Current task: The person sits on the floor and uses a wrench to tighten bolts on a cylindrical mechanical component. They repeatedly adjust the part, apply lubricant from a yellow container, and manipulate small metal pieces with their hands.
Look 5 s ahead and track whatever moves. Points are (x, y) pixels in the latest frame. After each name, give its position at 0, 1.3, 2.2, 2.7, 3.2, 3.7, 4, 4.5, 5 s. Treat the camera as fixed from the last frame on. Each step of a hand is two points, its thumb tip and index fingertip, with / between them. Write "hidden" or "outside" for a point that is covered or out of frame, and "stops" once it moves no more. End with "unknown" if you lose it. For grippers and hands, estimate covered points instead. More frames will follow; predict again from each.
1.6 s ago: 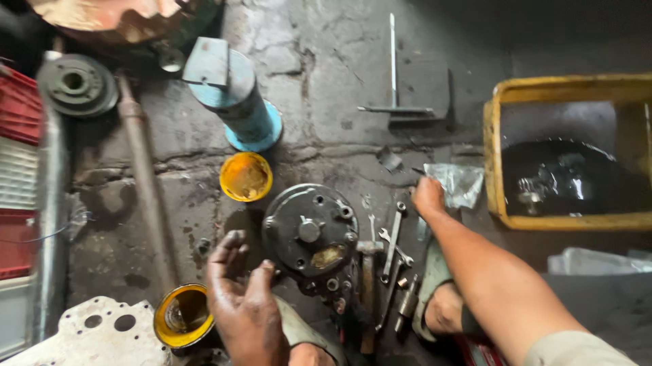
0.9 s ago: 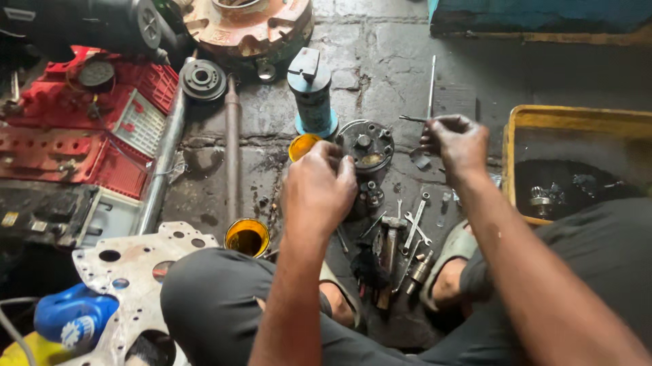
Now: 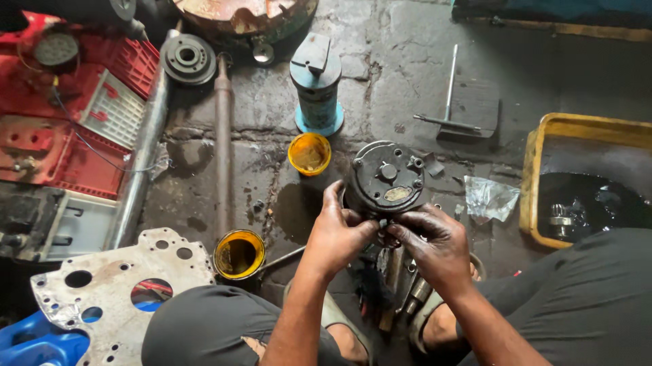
left hand: (372, 226)/(339, 184) (377, 224)/(343, 190) (369, 226)/(340, 188) (367, 223)/(340, 190) (377, 225)/(345, 189) (365, 223)/(338, 189) (366, 220)/(339, 185) (367, 216)/(338, 183) (366, 214)/(340, 187)
right hand: (392, 230)/(398, 219) (390, 234)/(393, 228) (391, 234)/(395, 221) (389, 234)/(393, 224) (391, 232)/(397, 221) (390, 233)/(396, 222) (390, 229)/(395, 220) (380, 223)/(399, 236) (386, 229)/(400, 224)

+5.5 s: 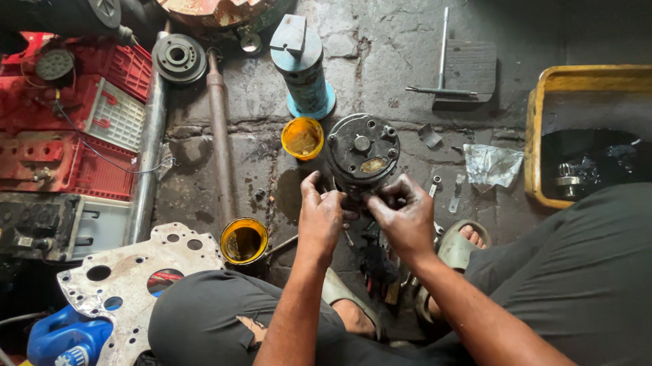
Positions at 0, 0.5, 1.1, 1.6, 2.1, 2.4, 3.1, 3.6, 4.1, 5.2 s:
black cylindrical starter motor: (363, 157) (360, 151) (360, 155) (354, 150) (357, 152) (355, 146) (354, 148) stops
long silver ring wrench: (433, 190) (433, 190) (433, 190) (418, 202) (467, 127) (553, 6) (435, 172) (445, 165) (397, 161) (387, 201)
left hand: (337, 194)/(319, 173) (349, 179)/(342, 171) (381, 195)/(363, 205) (374, 194)/(363, 200) (376, 191)/(360, 197) (376, 185)/(362, 193) (372, 185)/(361, 192) (371, 190)/(359, 199) (334, 190)/(326, 186) (353, 189)/(317, 173)
right hand: (367, 196)/(381, 199) (399, 176)/(397, 181) (438, 217)/(438, 222) (415, 212)/(430, 219) (462, 135)/(458, 134) outside (417, 148)/(423, 161) (454, 172)/(432, 169) (383, 177)/(398, 174) (380, 194)/(395, 195)

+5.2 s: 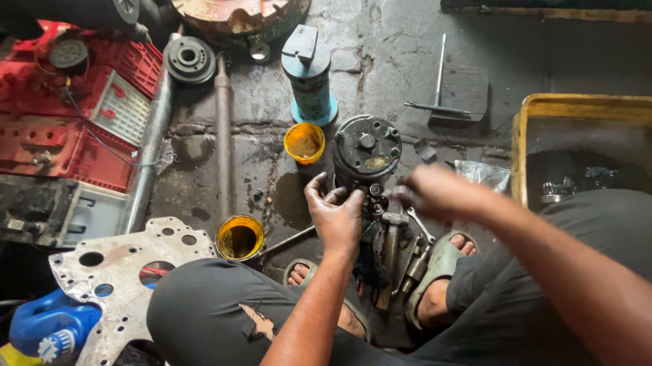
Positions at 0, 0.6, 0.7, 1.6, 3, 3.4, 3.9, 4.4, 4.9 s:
black cylindrical starter motor: (366, 157) (366, 158) (367, 157) (366, 150) (378, 167) stops
long silver ring wrench: (428, 193) (441, 170) (440, 175) (444, 172) (559, 117) (565, 121) (555, 138) (497, 152) (465, 194)
round-headed steel punch: hidden hidden hidden hidden hidden (441, 274) (372, 198) (389, 196) (365, 194)
left hand: (360, 192)/(325, 175) (374, 192)/(335, 174) (373, 191)/(334, 174) (370, 189)/(333, 169) (366, 260)/(359, 260) (426, 284)/(437, 263) (384, 203)/(386, 188) (378, 208)/(388, 186) (383, 197)/(373, 188)
right hand: (387, 199)/(400, 201) (392, 185)/(405, 183) (391, 185)/(409, 185) (386, 186)/(412, 181) (558, 92)/(541, 95) (568, 88)/(549, 95) (549, 103)/(532, 111) (496, 136)/(478, 138) (438, 184)/(433, 188)

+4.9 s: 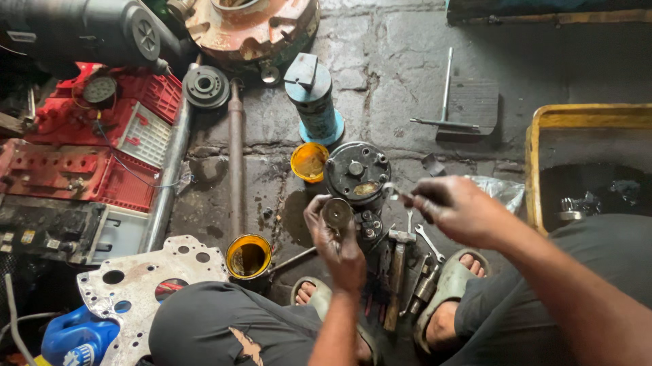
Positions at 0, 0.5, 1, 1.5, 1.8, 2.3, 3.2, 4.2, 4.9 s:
long silver ring wrench: (440, 211) (433, 222) (487, 184) (461, 231) (445, 187) (436, 302) (426, 193) (418, 185) (414, 256)
round-headed steel punch: (337, 213) (333, 219) (339, 212) (341, 217) (337, 212) (337, 210) (333, 217) (333, 221) (359, 238)
left hand: (354, 216)/(346, 207) (333, 203)/(348, 211) (348, 199)/(352, 193) (343, 199)/(351, 207) (341, 196)/(348, 209) (343, 191)/(347, 206) (335, 221)/(334, 208) (330, 218)/(329, 206) (329, 218)/(345, 220)
right hand: (412, 202)/(410, 205) (396, 213)/(406, 219) (426, 192)/(422, 184) (413, 228)/(409, 216) (412, 206)/(406, 197) (422, 278)/(417, 278) (384, 206)/(393, 201) (377, 202)/(393, 200) (375, 229)/(385, 239)

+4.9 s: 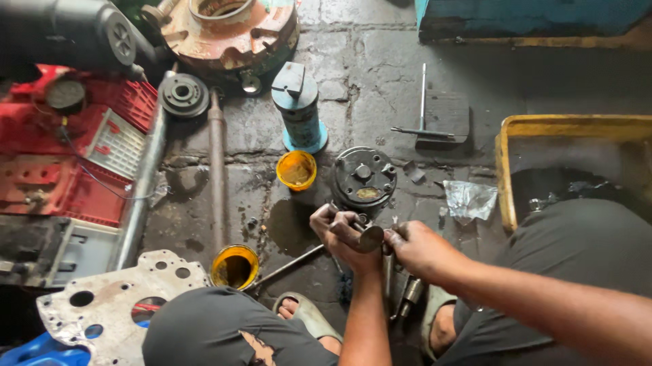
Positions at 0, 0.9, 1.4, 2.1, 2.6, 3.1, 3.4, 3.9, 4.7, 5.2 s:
long silver ring wrench: (418, 254) (417, 253) (423, 263) (415, 266) (428, 216) (435, 233) (444, 253) (443, 274) (446, 223) (439, 229)
round-headed steel punch: (369, 238) (333, 212) (341, 213) (342, 207) (340, 207) (341, 209) (341, 216) (344, 220) (361, 224) (347, 227)
left hand: (341, 220)/(352, 223) (347, 200)/(340, 207) (352, 204)/(348, 208) (355, 205)/(350, 206) (351, 203)/(350, 209) (353, 201)/(349, 204) (361, 204)/(354, 214) (365, 211)/(362, 217) (378, 231)/(369, 216) (356, 206)/(341, 200)
right hand: (380, 230)/(388, 240) (388, 234)/(392, 240) (409, 248)/(410, 262) (411, 258)/(407, 264) (407, 214)/(434, 224) (434, 230)/(451, 246) (443, 251)/(444, 259) (440, 271)/(436, 284) (440, 225)/(446, 220) (433, 238)/(440, 230)

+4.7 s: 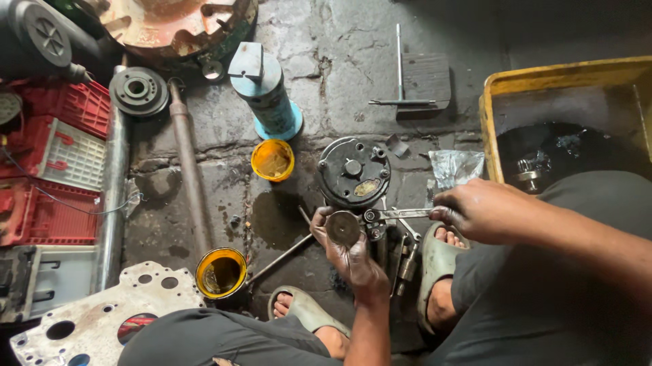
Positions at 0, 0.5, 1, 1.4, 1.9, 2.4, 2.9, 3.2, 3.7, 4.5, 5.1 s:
black cylindrical starter motor: (354, 180) (354, 180) (339, 195) (343, 194) (350, 192) (371, 180) (375, 188) (375, 188) (375, 188) (357, 180) (347, 175)
long silver ring wrench: (438, 212) (430, 222) (444, 237) (439, 246) (427, 277) (415, 285) (499, 179) (434, 222) (413, 218) hidden hidden
round-headed steel punch: (342, 229) (328, 235) (325, 248) (312, 254) (308, 260) (318, 235) (342, 248) hidden hidden hidden hidden
left hand: (362, 236)/(351, 218) (334, 209)/(318, 204) (314, 212)/(291, 191) (302, 212)/(281, 190) (303, 213)/(289, 196) (323, 200)/(297, 188) (357, 209)/(362, 186) (419, 245)/(402, 243) (371, 255)/(353, 253) (321, 154)/(347, 142) (324, 184)/(314, 166)
right hand: (432, 217)/(437, 208) (425, 234)/(432, 223) (452, 249)/(441, 229) (425, 241)/(451, 251) (415, 267)/(446, 306) (410, 269)/(419, 309) (502, 170)/(486, 196) (407, 229)/(396, 241) (402, 225)/(401, 231) (407, 151)/(395, 148) (362, 165)/(362, 169)

